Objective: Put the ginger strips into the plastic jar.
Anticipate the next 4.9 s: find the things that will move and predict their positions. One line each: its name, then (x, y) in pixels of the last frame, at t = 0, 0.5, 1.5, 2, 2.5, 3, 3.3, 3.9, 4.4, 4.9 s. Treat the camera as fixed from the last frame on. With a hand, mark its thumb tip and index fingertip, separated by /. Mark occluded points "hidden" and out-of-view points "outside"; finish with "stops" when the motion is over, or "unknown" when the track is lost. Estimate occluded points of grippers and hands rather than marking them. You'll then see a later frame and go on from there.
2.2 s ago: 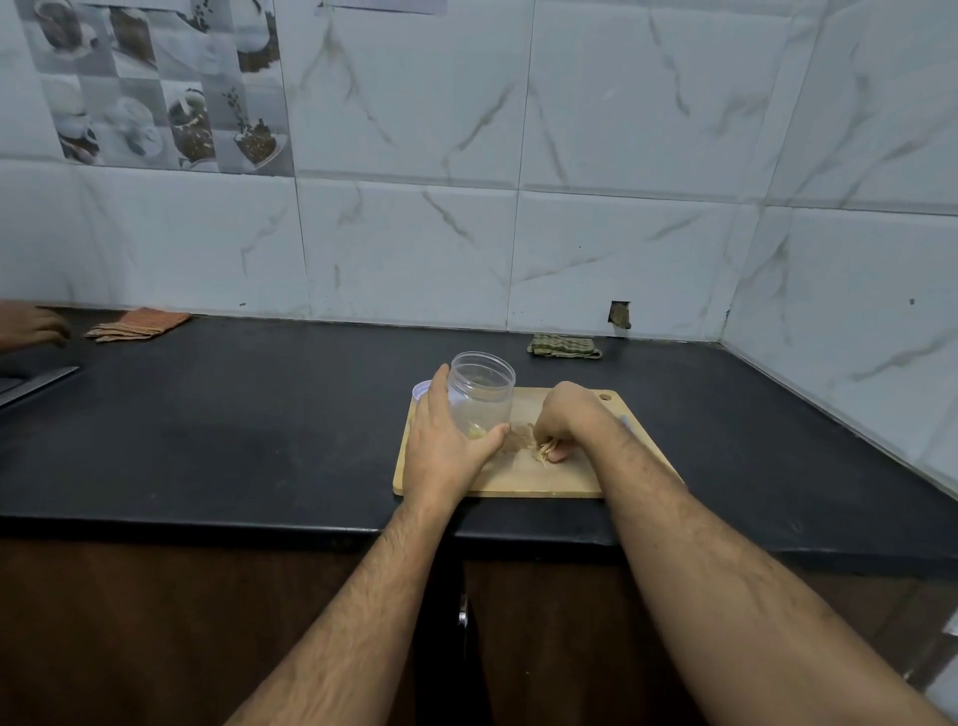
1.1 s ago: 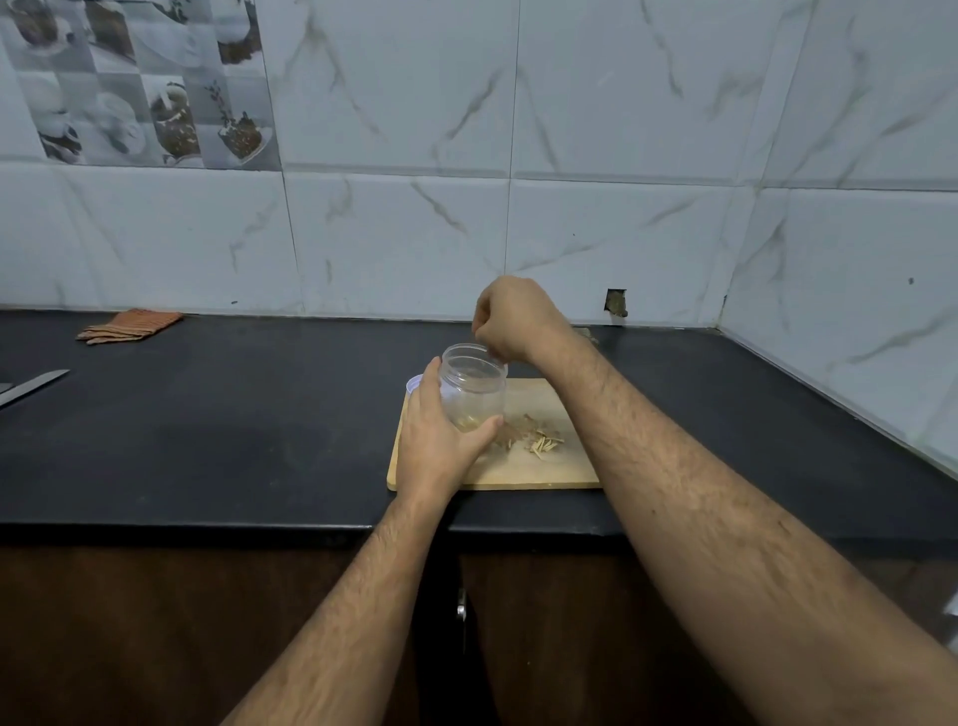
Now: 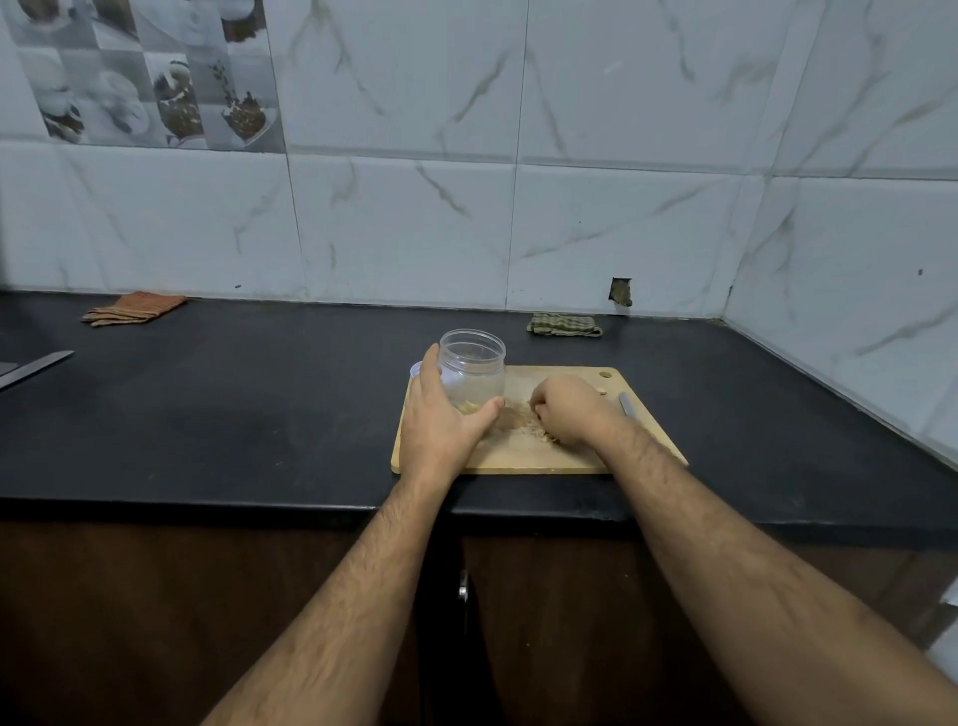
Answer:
clear plastic jar: (472, 373) (472, 375) (473, 373) (478, 374) (476, 374) (475, 373) (474, 373) (474, 373) (421, 356) (397, 356)
lavender jar lid: (416, 370) (416, 370) (416, 370) (416, 370) (416, 370) (416, 370) (416, 370) (416, 370) (416, 370) (435, 361)
ginger strips: (540, 428) (554, 440) (534, 425) (480, 335) (473, 407) (473, 407) (473, 407) (473, 407) (444, 406) (415, 404)
left hand: (500, 399)/(433, 343) (500, 399)/(435, 344) (500, 399)/(436, 344) (503, 401)/(439, 340) (501, 401)/(437, 340) (502, 401)/(436, 342) (502, 401)/(436, 342) (502, 400)/(437, 340) (452, 372)/(391, 333) (431, 371)/(372, 333)
right hand: (554, 408)/(542, 428) (575, 437)/(527, 417) (542, 433)/(542, 430) (491, 329)/(484, 336) (514, 329)/(494, 336) (567, 442)/(556, 435) (569, 428)/(567, 433) (493, 333)/(482, 340) (499, 354)/(494, 357) (466, 388)/(448, 380)

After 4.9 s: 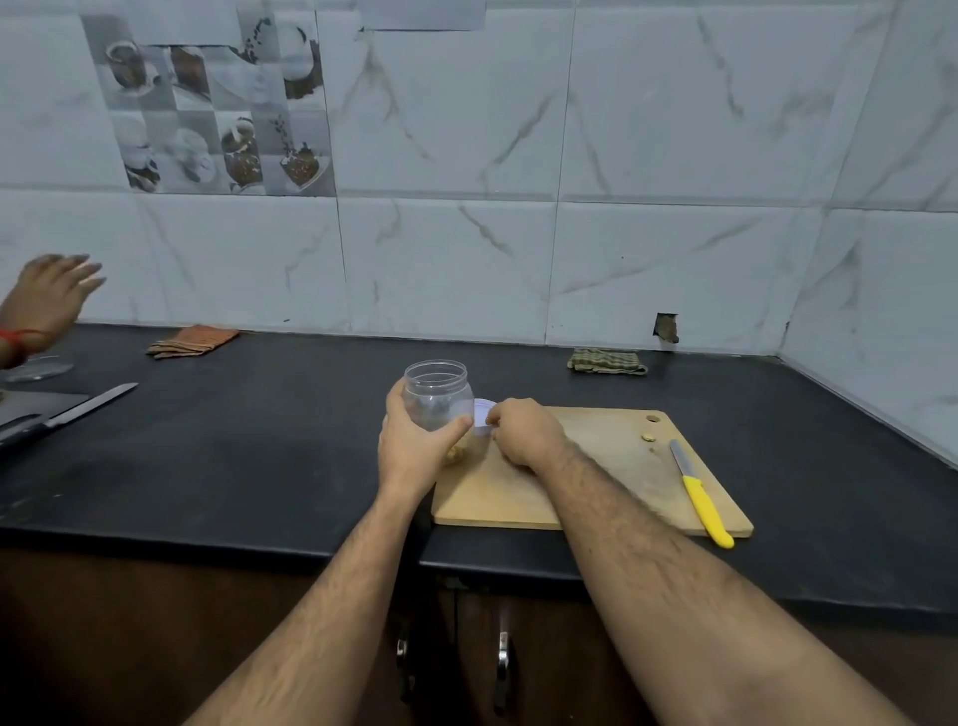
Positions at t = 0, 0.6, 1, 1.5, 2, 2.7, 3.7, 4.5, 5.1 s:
clear plastic jar: (439, 401) (513, 414) (519, 421) (516, 429) stops
lavender jar lid: (479, 412) (604, 365) (555, 373) (523, 386) (514, 384) stops
ginger strips: (455, 451) (522, 464) (531, 467) stops
left hand: (472, 418)/(414, 376) (536, 432)/(482, 379) (545, 444)/(496, 385) (535, 459)/(495, 385) (528, 460)/(491, 389) stops
right hand: (506, 431)/(488, 422) (615, 328)/(618, 360) (557, 339)/(568, 370) (532, 365)/(547, 387) (521, 400)/(495, 365) (504, 408)/(493, 367) (497, 404)/(503, 353) (504, 399)/(511, 340) (508, 399)/(515, 336)

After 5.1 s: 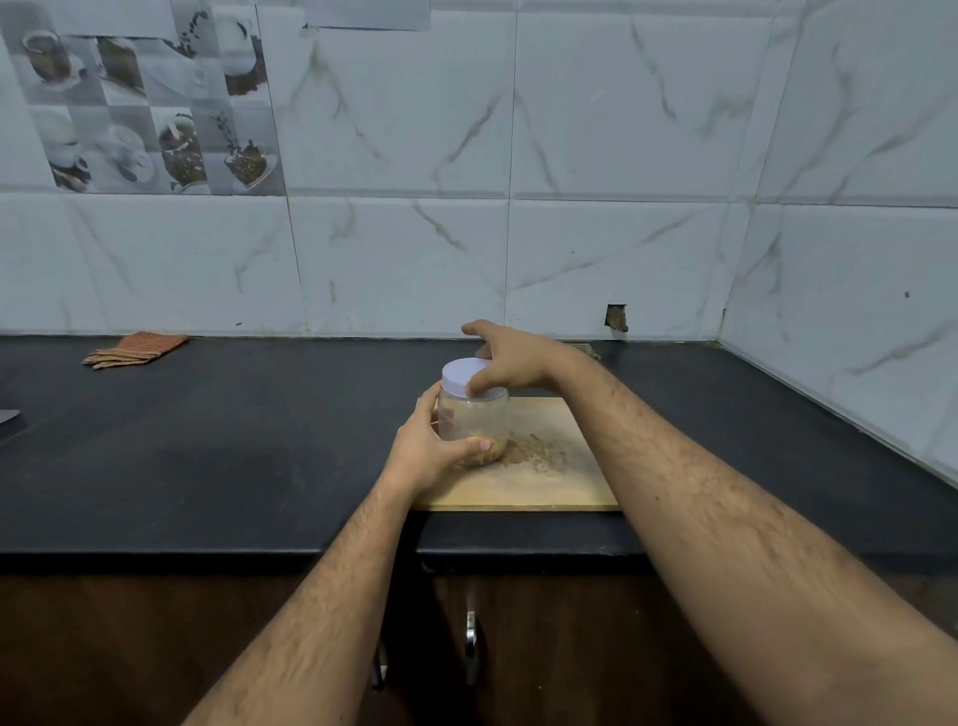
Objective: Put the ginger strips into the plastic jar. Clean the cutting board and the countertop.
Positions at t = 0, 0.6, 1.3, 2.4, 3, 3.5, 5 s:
clear plastic jar: (473, 419) (475, 419) (474, 419) (486, 384) (497, 369) stops
lavender jar lid: (470, 376) (472, 376) (471, 375) (488, 341) (497, 331) stops
ginger strips: (493, 452) (493, 452) (493, 452) (497, 411) (505, 382) stops
yellow-handled knife: hidden hidden hidden hidden hidden (640, 472) (656, 445)
left hand: (490, 445)/(450, 383) (488, 443)/(450, 382) (488, 443)/(450, 382) (487, 411)/(475, 356) (498, 380)/(482, 351) (506, 369)/(507, 370) (440, 442)/(407, 452)
right hand: (465, 388)/(470, 328) (461, 394)/(477, 328) (462, 389)/(469, 336) (510, 395)/(514, 374) (520, 373)/(514, 358) (573, 366)/(568, 364) (678, 462)/(674, 470)

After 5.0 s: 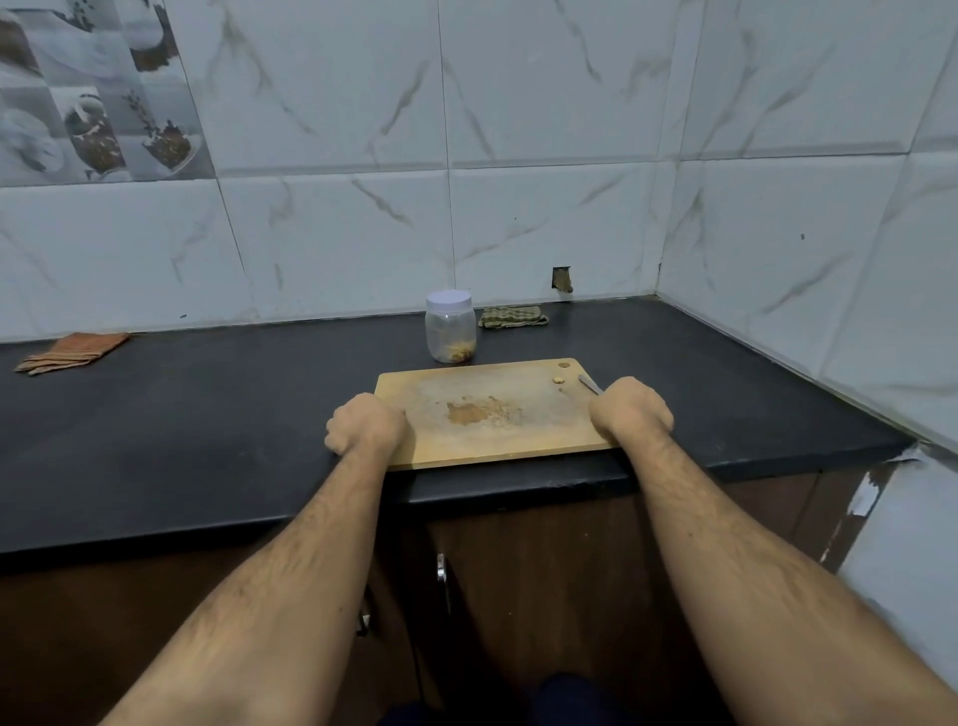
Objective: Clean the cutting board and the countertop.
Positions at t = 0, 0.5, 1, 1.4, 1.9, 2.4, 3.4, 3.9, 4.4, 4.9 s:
wooden cutting board: (494, 410) (555, 428) (664, 538) (754, 675) outside outside outside outside outside outside
yellow-handled knife: (596, 391) (704, 410) (907, 547) outside outside outside outside outside outside outside
left hand: (398, 408)/(368, 421) (443, 417)/(424, 429) (525, 512)/(516, 527) (582, 627)/(579, 638) (585, 705)/(576, 711) outside outside outside outside (606, 710)/(579, 717)
right hand: (614, 402)/(612, 410) (707, 427)/(713, 436) (898, 563)/(923, 597) outside outside outside outside outside outside outside

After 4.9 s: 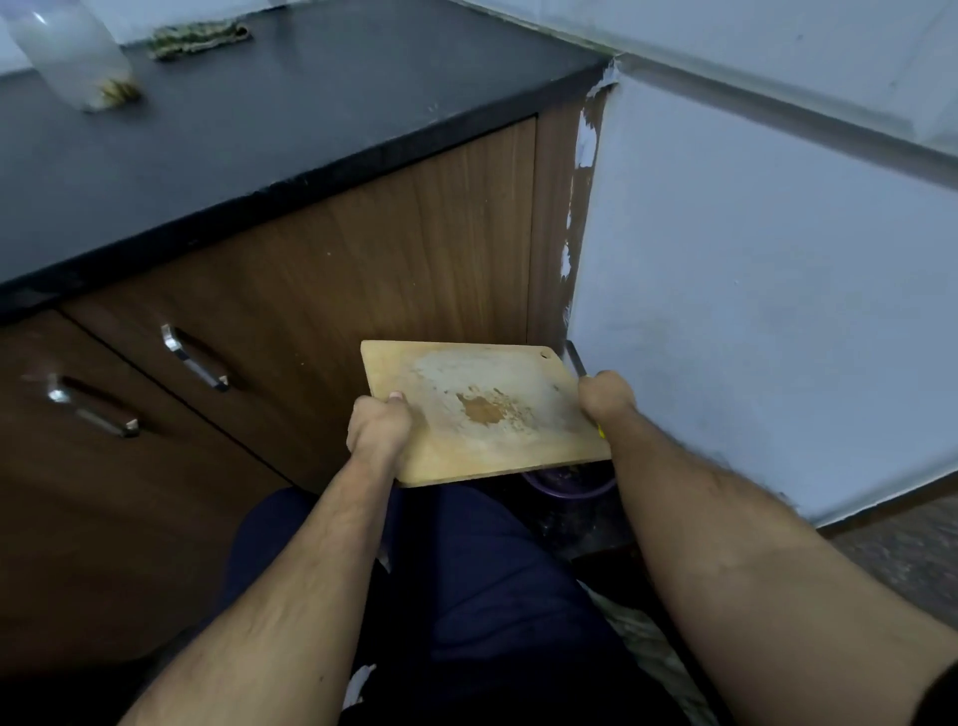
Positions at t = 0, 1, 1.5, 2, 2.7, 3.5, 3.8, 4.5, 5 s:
wooden cutting board: (482, 409) (409, 295) (117, 122) (8, 144) (66, 170) (77, 167) stops
yellow-handled knife: (584, 377) (579, 281) (355, 51) (167, 29) (170, 66) outside outside outside outside
left hand: (393, 390)/(381, 407) (237, 209)/(231, 231) outside outside outside outside (13, 116)/(33, 130) (8, 120)/(34, 135) (75, 115)/(64, 108)
right hand: (588, 380)/(592, 389) (587, 285)/(586, 292) (378, 56)/(391, 76) (189, 33)/(214, 65) (208, 88)/(221, 93) outside outside outside (177, 35)/(169, 5)

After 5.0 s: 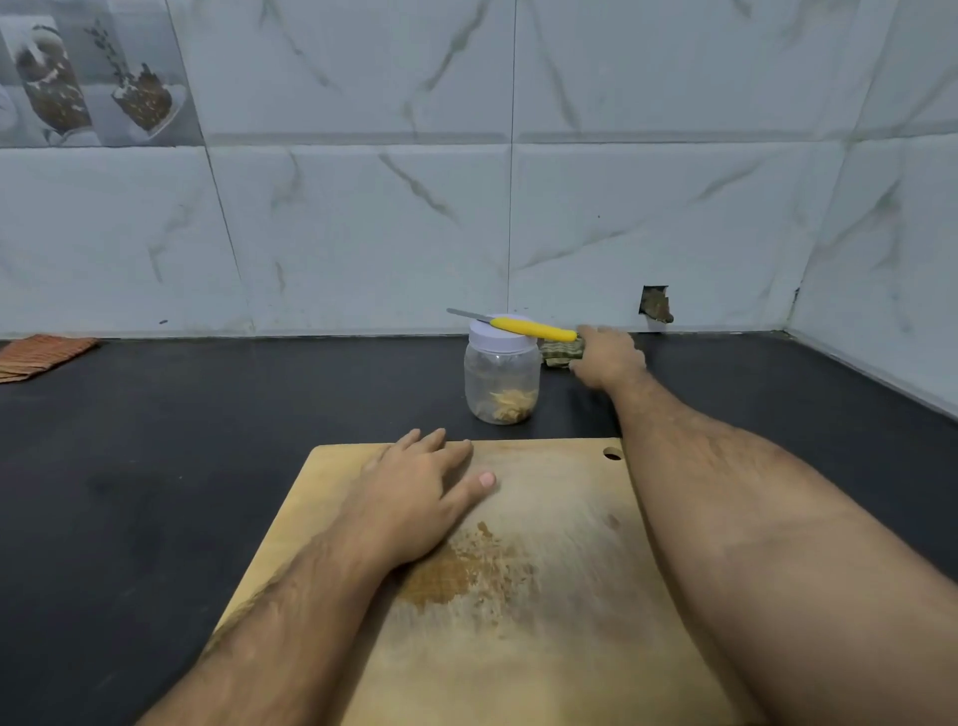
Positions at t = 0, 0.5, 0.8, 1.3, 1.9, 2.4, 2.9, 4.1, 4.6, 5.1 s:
green checked cloth: (564, 352) (566, 357) (599, 348) (481, 508) (418, 537) (406, 568) (360, 535) (408, 461) (482, 491) (522, 460)
left hand: (490, 471)/(472, 436) (489, 472)/(472, 436) (487, 472)/(469, 443) (342, 494)/(352, 477) (261, 566)/(285, 560) (259, 567)/(290, 561) (289, 564)/(306, 533) (351, 536)/(331, 494) (368, 536)/(340, 499) (357, 539)/(345, 499)
right hand: (577, 361)/(580, 334) (590, 354)/(589, 346) (627, 350)/(622, 346) (448, 461)/(476, 457) (342, 540)/(380, 520) (405, 572)/(416, 541) (326, 547)/(338, 513) (401, 470)/(398, 440) (429, 502)/(442, 500) (515, 462)/(523, 447)

